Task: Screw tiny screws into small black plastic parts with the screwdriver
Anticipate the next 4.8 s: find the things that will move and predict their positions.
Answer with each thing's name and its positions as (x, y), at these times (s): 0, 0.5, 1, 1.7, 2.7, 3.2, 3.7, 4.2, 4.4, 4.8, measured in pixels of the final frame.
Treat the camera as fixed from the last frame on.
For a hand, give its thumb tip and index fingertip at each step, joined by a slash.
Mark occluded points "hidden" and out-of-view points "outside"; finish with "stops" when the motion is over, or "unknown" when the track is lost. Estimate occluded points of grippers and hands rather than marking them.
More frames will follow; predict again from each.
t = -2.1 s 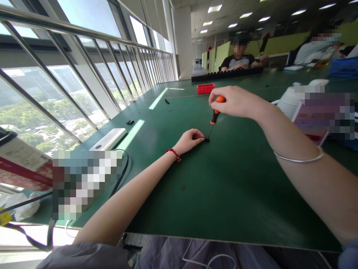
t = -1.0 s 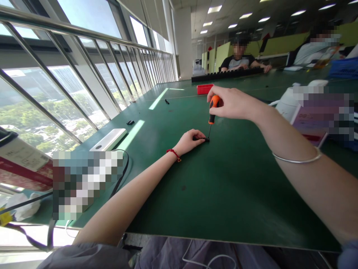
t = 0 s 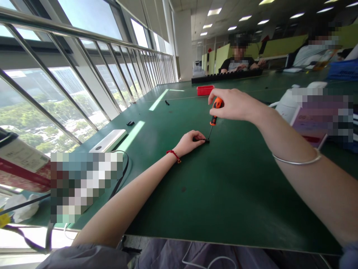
orange and black screwdriver: (215, 116) (215, 116) (216, 115) (215, 116) (215, 115) (215, 116) (214, 117) (228, 105) (216, 135) (215, 136)
right hand: (210, 111)/(211, 108) (209, 107)/(213, 111) (210, 109)/(212, 109) (210, 110)/(211, 110) (209, 112)/(210, 108) (207, 110)/(212, 112) (209, 112)/(209, 109) (219, 111)/(219, 113) (216, 139)/(212, 137) (212, 143)/(211, 139)

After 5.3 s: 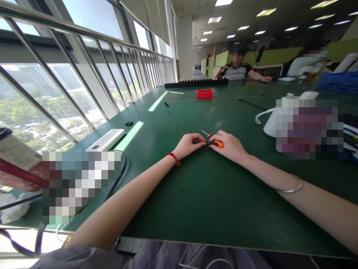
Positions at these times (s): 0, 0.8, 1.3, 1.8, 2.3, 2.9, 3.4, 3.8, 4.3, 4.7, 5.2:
small black plastic part: (204, 143) (204, 143) (203, 142) (204, 147) (174, 128) (136, 131) (136, 132) (136, 132) (136, 132) (138, 132) (193, 134)
left hand: (206, 144)/(206, 144) (205, 144)/(205, 145) (207, 145)/(206, 143) (207, 149)/(207, 148) (176, 131)/(176, 131) (137, 132)/(135, 130) (136, 133)/(134, 133) (136, 133)/(134, 132) (137, 133)/(135, 133) (139, 132)/(137, 131) (191, 136)/(194, 135)
right hand: (211, 146)/(210, 143) (211, 146)/(209, 144) (211, 144)/(209, 143) (216, 139)/(213, 138) (214, 143)/(211, 142) (213, 145)/(210, 144) stops

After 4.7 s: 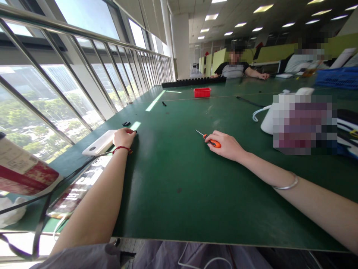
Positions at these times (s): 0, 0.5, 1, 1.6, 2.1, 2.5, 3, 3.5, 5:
orange and black screwdriver: (210, 140) (213, 142) (215, 148) (213, 149) (212, 147) (213, 147) stops
small black plastic part: (135, 132) (190, 133) (191, 140) stops
left hand: (136, 132)/(135, 132) (189, 136)/(191, 134) (192, 142)/(194, 141) (192, 142)/(195, 141) (191, 142)/(194, 141) (192, 142)/(194, 141) (192, 142)/(194, 141) stops
right hand: (210, 146)/(206, 144) (210, 146)/(207, 143) (212, 150)/(211, 152) (209, 150)/(209, 153) (209, 146)/(209, 150) (210, 146)/(210, 148) (208, 145)/(212, 144) (210, 144)/(213, 139) (211, 142)/(215, 135)

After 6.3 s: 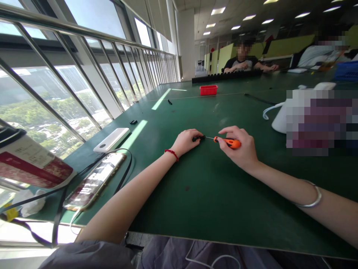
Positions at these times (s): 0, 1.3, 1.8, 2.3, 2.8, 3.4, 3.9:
right hand: (218, 139)/(221, 135) (222, 141)/(225, 131) (219, 140)/(222, 134) (220, 139)/(223, 135) (221, 140)/(224, 130) (220, 139)/(222, 135) (220, 139)/(224, 127)

